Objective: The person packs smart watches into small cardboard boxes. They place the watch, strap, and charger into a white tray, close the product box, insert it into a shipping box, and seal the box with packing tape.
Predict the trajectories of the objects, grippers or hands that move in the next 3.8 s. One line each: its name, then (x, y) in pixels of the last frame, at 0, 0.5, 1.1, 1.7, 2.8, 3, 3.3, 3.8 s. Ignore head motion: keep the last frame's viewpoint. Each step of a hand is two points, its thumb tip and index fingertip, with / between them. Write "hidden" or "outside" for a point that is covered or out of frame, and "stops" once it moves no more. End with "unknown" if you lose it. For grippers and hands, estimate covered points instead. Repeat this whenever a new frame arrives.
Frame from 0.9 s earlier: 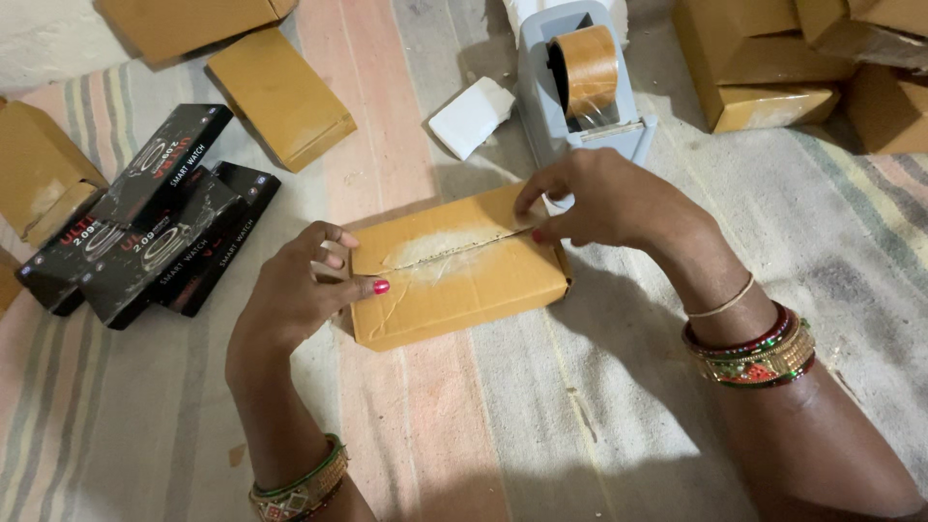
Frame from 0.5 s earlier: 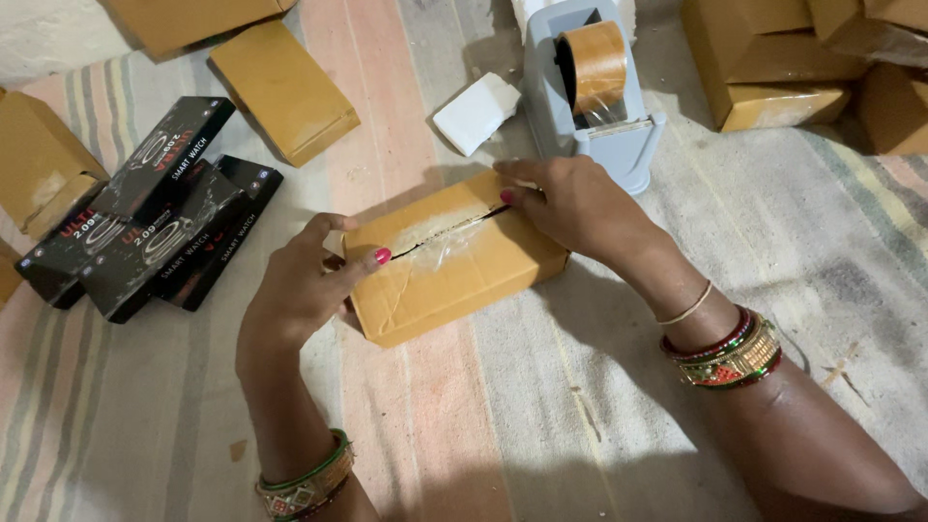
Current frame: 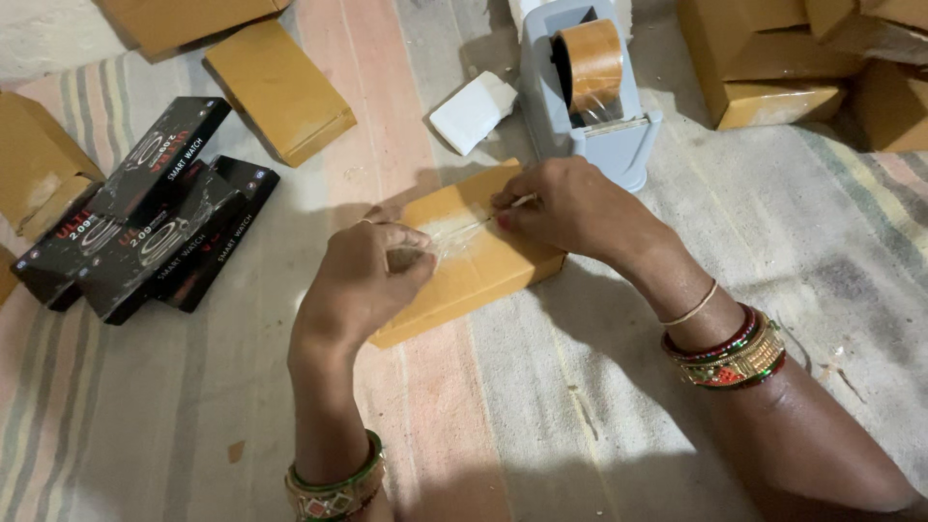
small brown cardboard shipping box: (457, 254) (432, 252) (433, 237) (433, 238) (435, 227) (432, 230) (425, 233) (419, 232)
strip of clear packing tape: hidden hidden hidden (607, 108) (637, 137) (594, 160) (442, 223) (419, 233)
left hand: (434, 266)/(424, 238) (519, 306)/(435, 198) (483, 274)/(409, 235) (448, 250)/(459, 222) (425, 244)/(350, 179) (384, 257)/(332, 187) (402, 257)/(340, 187) (412, 259)/(345, 189)
right hand: (502, 221)/(500, 199) (530, 273)/(478, 196) (616, 120)/(651, 99) (632, 104)/(642, 112) (631, 158)/(643, 158) (605, 169)/(608, 168) (462, 213)/(462, 216) (434, 220)/(449, 207)

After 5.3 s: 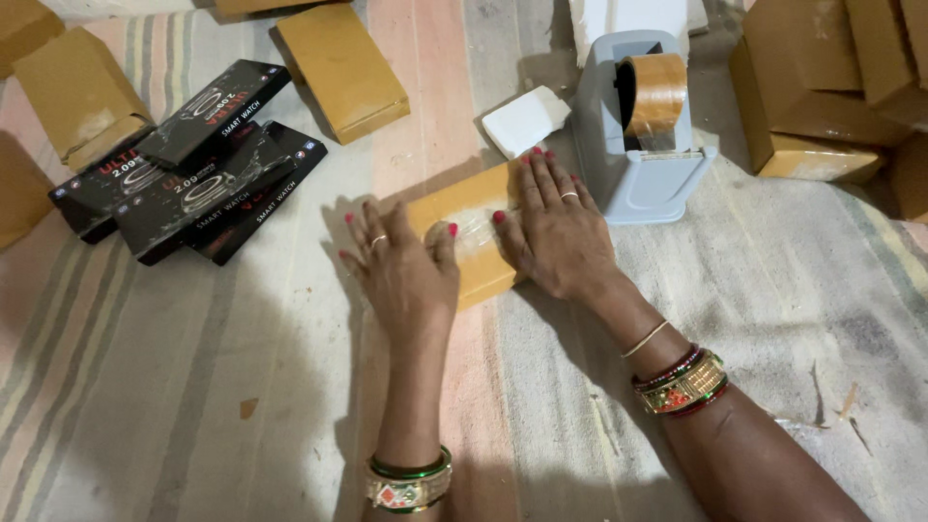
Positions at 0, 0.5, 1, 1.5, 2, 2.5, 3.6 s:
small brown cardboard shipping box: (461, 236) (471, 238) (473, 239) (473, 223) (478, 236) (465, 242) (488, 269)
left hand: (438, 232)/(390, 205) (420, 248)/(398, 238) (407, 252)/(393, 242) (367, 257)/(384, 232) (425, 252)/(376, 201) (415, 249)/(377, 207) (360, 248)/(362, 233)
right hand: (502, 210)/(530, 156) (554, 179)/(556, 174) (558, 181)/(565, 186) (592, 161)/(573, 146) (428, 300)/(432, 226) (506, 212)/(534, 153) (569, 154)/(553, 177)

